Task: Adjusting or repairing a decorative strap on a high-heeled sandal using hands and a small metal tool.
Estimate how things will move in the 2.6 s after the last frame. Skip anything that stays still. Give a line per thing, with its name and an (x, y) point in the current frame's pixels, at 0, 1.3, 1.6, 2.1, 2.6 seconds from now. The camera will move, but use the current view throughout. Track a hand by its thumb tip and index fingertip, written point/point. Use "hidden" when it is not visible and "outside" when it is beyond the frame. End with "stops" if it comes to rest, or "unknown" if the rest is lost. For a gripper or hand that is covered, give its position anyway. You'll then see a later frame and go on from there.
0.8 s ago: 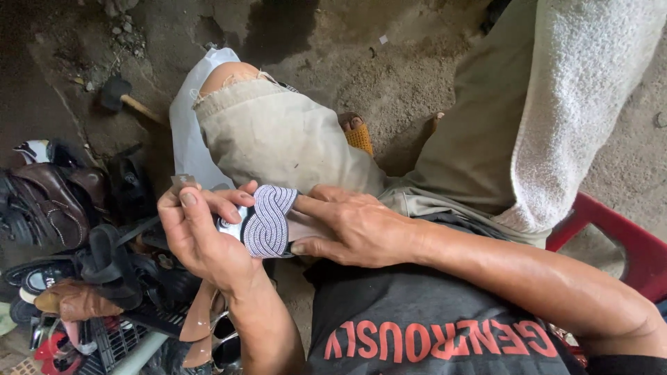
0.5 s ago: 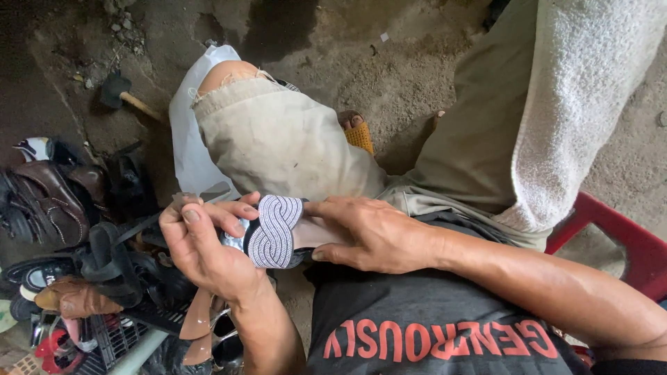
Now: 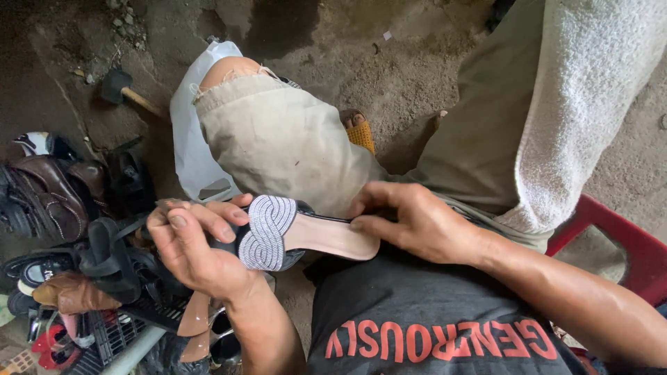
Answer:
high-heeled sandal with rhinestone strap: (292, 233) (289, 258) (301, 256) (308, 270) (296, 263)
small flat metal blade: (170, 204) (131, 252) (140, 280) (114, 272) (135, 210)
left hand: (170, 217)/(185, 208) (136, 263)/(143, 244) (160, 282)/(160, 261) (138, 272)/(145, 258) (147, 219)/(165, 206)
right hand: (354, 225)/(345, 215) (330, 243)/(315, 227) (325, 230)/(329, 221) (358, 194)/(361, 223) (334, 240)/(322, 245)

